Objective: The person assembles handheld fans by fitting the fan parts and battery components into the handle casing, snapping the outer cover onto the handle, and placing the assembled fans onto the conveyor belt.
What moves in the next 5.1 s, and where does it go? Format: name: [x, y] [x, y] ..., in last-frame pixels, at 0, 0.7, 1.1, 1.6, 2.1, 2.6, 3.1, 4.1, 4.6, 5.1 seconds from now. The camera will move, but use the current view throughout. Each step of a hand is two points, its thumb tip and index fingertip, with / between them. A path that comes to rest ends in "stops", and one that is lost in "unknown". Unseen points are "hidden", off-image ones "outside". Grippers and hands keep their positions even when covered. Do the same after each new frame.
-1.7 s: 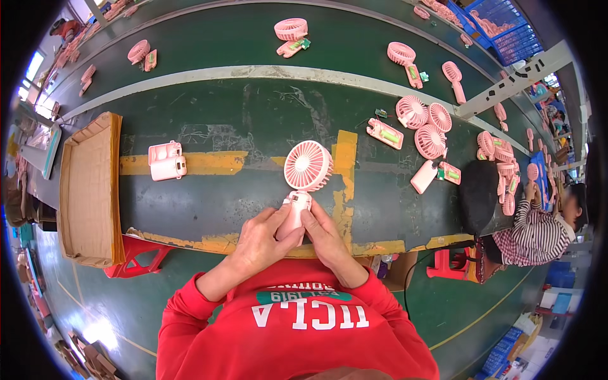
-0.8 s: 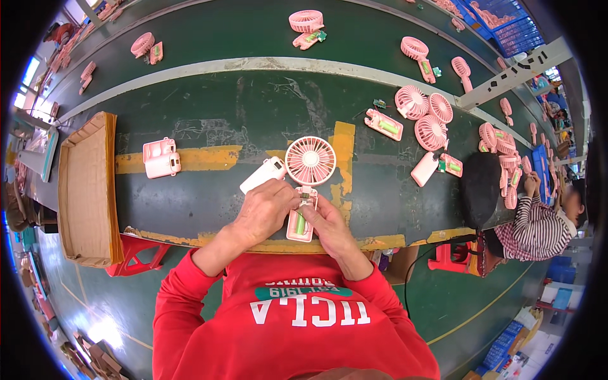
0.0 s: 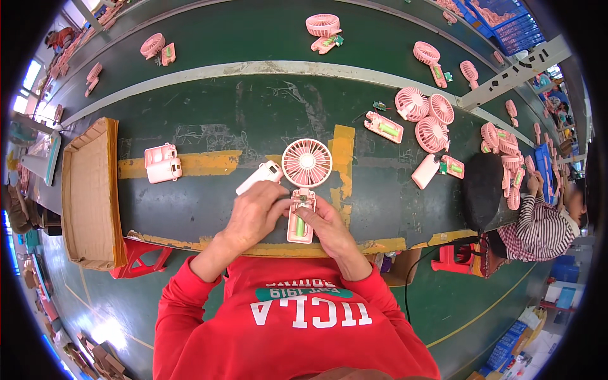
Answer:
pink handheld fan: [305, 185] [308, 183] [307, 182] [301, 182] [299, 184] [305, 183] [312, 187] [307, 148] outside [374, 34]
pink handle cover: [258, 179] [277, 206] [302, 212] [300, 213] [298, 214] [294, 218] [296, 221] [301, 181] outside [363, 47]
pink handheld fan: [158, 49] [158, 49] [158, 49] [158, 49] [158, 49] [158, 49] [158, 49] [158, 49] [158, 49] [253, 26]
left hand: [286, 201]/[283, 195] [276, 226]/[257, 202] [298, 232]/[282, 197] [294, 235]/[278, 204] [295, 237]/[280, 202] [298, 222]/[292, 220] [303, 231]/[290, 227] [302, 200]/[303, 192] [298, 53]/[295, 35] [266, 51]/[261, 44]
right hand: [300, 209]/[294, 196] [308, 214]/[295, 191] [304, 220]/[291, 191] [301, 223]/[291, 190] [295, 211]/[292, 190] [306, 206]/[295, 188] [306, 210]/[300, 191] [303, 171]/[293, 162] [296, 159]/[290, 149] [293, 161]/[288, 153]

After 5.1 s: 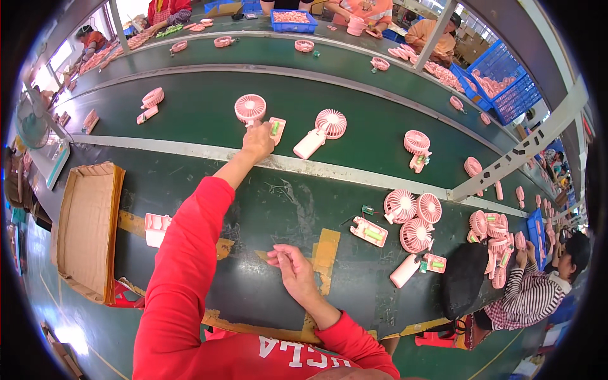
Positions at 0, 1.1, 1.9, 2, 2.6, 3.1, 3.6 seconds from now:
pink handheld fan: [259, 117] [267, 289] [240, 294] [238, 295] [233, 301] [249, 302] [254, 301]
left hand: [270, 137]/[267, 129] [276, 259]/[267, 221] [232, 257]/[231, 236] [227, 255]/[227, 233] [220, 263]/[225, 237] [250, 266]/[250, 244] [258, 268]/[258, 250]
right hand: [280, 255]/[276, 247] [276, 311]/[280, 297] [274, 308]/[287, 300] [275, 298]/[284, 295] [293, 294]/[284, 293] [276, 301]/[271, 291] [271, 304]/[266, 295]

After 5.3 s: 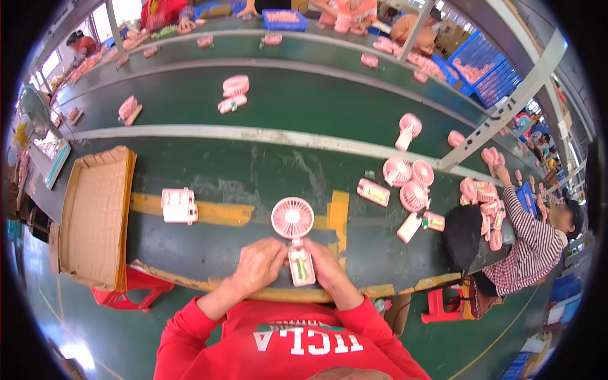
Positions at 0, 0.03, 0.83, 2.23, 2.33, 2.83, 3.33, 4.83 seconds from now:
pink handheld fan: [295, 237] [296, 237] [292, 241] [295, 239] [295, 238] [294, 239] [281, 232] [301, 234]
left hand: [284, 258]/[282, 259] [284, 256]/[282, 256] [283, 253]/[281, 253] [286, 263]/[298, 249] [286, 265]/[298, 250] [289, 263]/[298, 252] [345, 377]/[370, 357] [289, 264]/[289, 257]
right hand: [306, 238]/[292, 245] [307, 238]/[292, 244] [303, 246]/[290, 249] [300, 256]/[290, 249] [297, 258]/[290, 248] [300, 256]/[291, 248] [297, 238]/[288, 240] [302, 242]/[294, 243]

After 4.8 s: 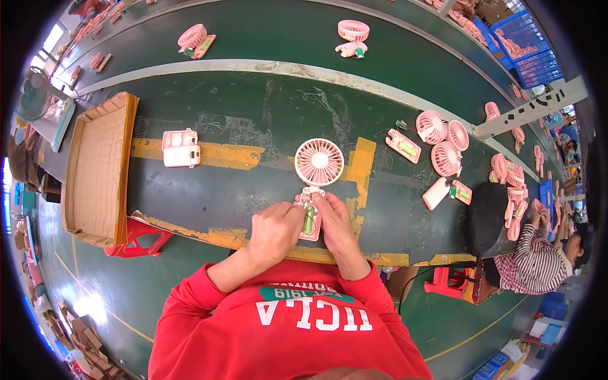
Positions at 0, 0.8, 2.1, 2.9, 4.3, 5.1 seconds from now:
pink handle cover: [181, 157] [188, 156] [257, 195] [299, 213] [301, 213] [308, 220]
left hand: [299, 218]/[299, 210] [178, 163]/[182, 147] [257, 213]/[240, 192] [295, 238]/[283, 201] [302, 229]/[291, 219] [308, 236]/[293, 230]
right hand: [316, 193]/[307, 193] [321, 191]/[310, 191] [319, 191]/[307, 189] [314, 207]/[300, 188] [311, 205]/[302, 190] [315, 212]/[308, 193]

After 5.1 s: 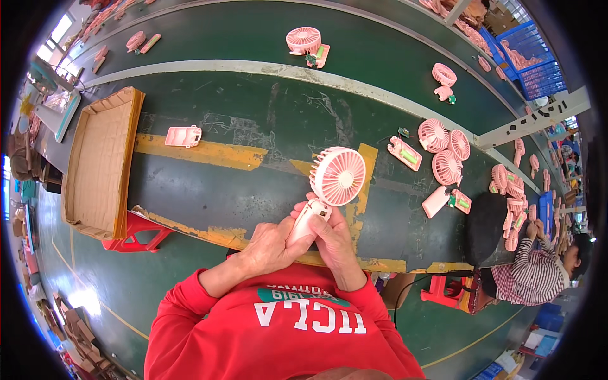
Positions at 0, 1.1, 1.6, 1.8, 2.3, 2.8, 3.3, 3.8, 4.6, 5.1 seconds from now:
pink handheld fan: [328, 193] [320, 183] [322, 184] [320, 183] [318, 186] [320, 189] [322, 194] [334, 203] [322, 193] [320, 194]
pink handle cover: [308, 223] [301, 211] [301, 211] [299, 211] [300, 213] [304, 216] [306, 225] [313, 229] [284, 190] [271, 165]
left hand: [307, 239]/[292, 232] [302, 225]/[295, 196] [301, 226]/[294, 197] [300, 227]/[293, 198] [299, 230]/[293, 202] [305, 235]/[297, 209] [305, 225]/[305, 229] [315, 240]/[303, 228] [287, 212]/[273, 190] [304, 210]/[304, 204]
right hand: [316, 216]/[310, 197] [315, 210]/[309, 191] [314, 211]/[313, 190] [312, 211]/[311, 190] [312, 213]/[310, 193] [310, 214]/[309, 194] [320, 215]/[309, 196] [320, 220]/[313, 203] [329, 196]/[310, 193] [322, 204]/[309, 197]

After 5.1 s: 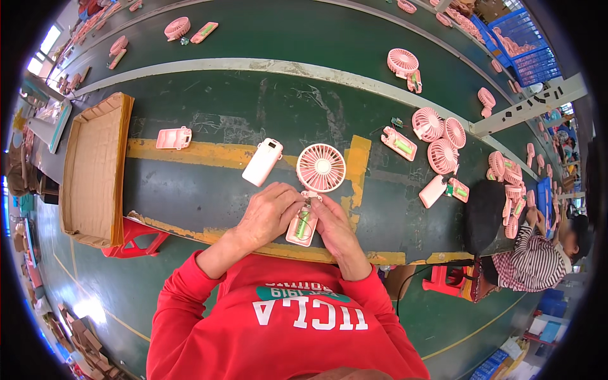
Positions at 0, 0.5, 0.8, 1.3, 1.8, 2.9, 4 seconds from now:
pink handheld fan: [314, 189] [308, 187] [307, 186] [306, 186] [305, 188] [299, 188] [297, 190]
pink handle cover: [262, 161] [262, 161] [262, 161] [262, 161] [262, 161] [292, 216] [289, 219]
left hand: [299, 205]/[298, 200] [296, 205]/[293, 201] [296, 204]/[293, 200] [301, 227]/[302, 213] [261, 181]/[246, 160] [288, 237]/[279, 198] [286, 242]/[280, 207]
right hand: [316, 198]/[304, 192] [317, 198]/[304, 192] [315, 205]/[302, 194] [313, 205]/[301, 194] [310, 206]/[297, 195] [303, 207]/[294, 193] [299, 219]/[292, 194]

